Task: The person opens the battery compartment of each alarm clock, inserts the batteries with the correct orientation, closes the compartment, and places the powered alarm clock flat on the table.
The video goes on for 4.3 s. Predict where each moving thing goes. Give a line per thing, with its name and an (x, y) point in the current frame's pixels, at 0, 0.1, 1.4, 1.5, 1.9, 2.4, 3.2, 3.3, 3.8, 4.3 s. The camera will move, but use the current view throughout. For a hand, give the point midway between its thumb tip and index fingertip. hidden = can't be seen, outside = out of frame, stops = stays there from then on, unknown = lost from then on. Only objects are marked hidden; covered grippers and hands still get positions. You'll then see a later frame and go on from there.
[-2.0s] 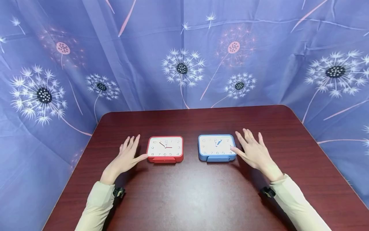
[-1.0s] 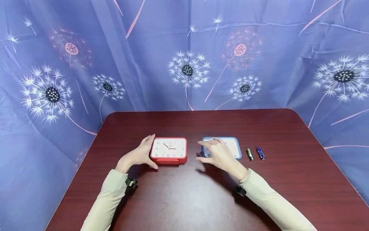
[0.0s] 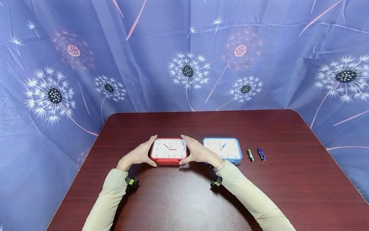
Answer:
red alarm clock: (169, 150) (169, 150) (170, 151) (170, 151) (171, 151) (170, 150) (170, 148) (169, 147) (167, 143) (166, 140)
left hand: (159, 150) (159, 150) (160, 152) (160, 151) (161, 149) (158, 146) (157, 143) (157, 142) (167, 149) (170, 146)

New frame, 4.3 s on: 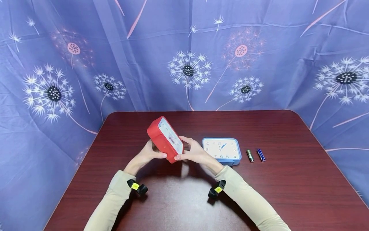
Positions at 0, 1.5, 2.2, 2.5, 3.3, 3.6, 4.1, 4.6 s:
red alarm clock: (166, 139) (166, 136) (172, 144) (175, 147) (175, 150) (175, 151) (175, 153) (174, 150)
left hand: (170, 145) (171, 140) (173, 147) (175, 149) (175, 153) (174, 153) (174, 154) (168, 147)
right hand: (178, 147) (176, 146) (179, 129) (181, 131) (183, 141) (182, 145) (184, 149) (186, 147)

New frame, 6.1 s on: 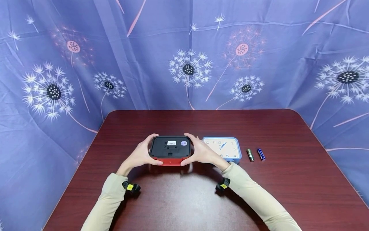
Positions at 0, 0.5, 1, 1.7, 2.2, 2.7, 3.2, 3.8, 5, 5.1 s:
left hand: (163, 148) (162, 150) (163, 151) (163, 152) (162, 152) (169, 152) stops
right hand: (185, 148) (183, 151) (182, 151) (182, 152) (179, 149) (175, 150) (170, 154) stops

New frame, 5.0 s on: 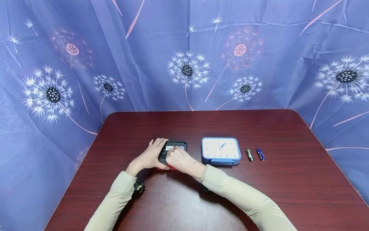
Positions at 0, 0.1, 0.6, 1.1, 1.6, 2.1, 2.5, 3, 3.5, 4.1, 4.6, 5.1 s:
black battery cover: (164, 157) (164, 156) (164, 157) (164, 157) (166, 156) (168, 154) (170, 158) (173, 167) (177, 176) (181, 178) stops
right hand: (172, 158) (172, 157) (167, 156) (169, 159) (171, 154) (174, 156) (174, 160) (176, 167) (183, 178) (186, 179) stops

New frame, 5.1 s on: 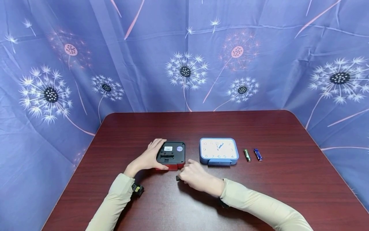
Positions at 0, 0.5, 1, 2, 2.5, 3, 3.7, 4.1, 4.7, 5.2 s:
green battery: (247, 155) (247, 155) (247, 155) hidden hidden hidden hidden hidden (212, 143) (201, 146)
right hand: (186, 180) (189, 165) (215, 138) (245, 146) (247, 148) (246, 144) (235, 138) (230, 140) (214, 141) (202, 145)

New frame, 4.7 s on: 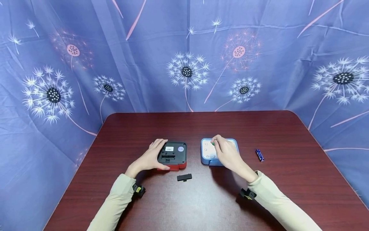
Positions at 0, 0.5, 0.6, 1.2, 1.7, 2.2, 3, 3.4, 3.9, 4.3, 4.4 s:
green battery: (213, 143) (203, 146) (200, 146) (189, 151) (180, 155) (174, 156) (172, 157) (170, 158) stops
right hand: (215, 142) (203, 145) (202, 146) (191, 150) (184, 155) (179, 153) (174, 155) (175, 156) (173, 157) (175, 156) (177, 156)

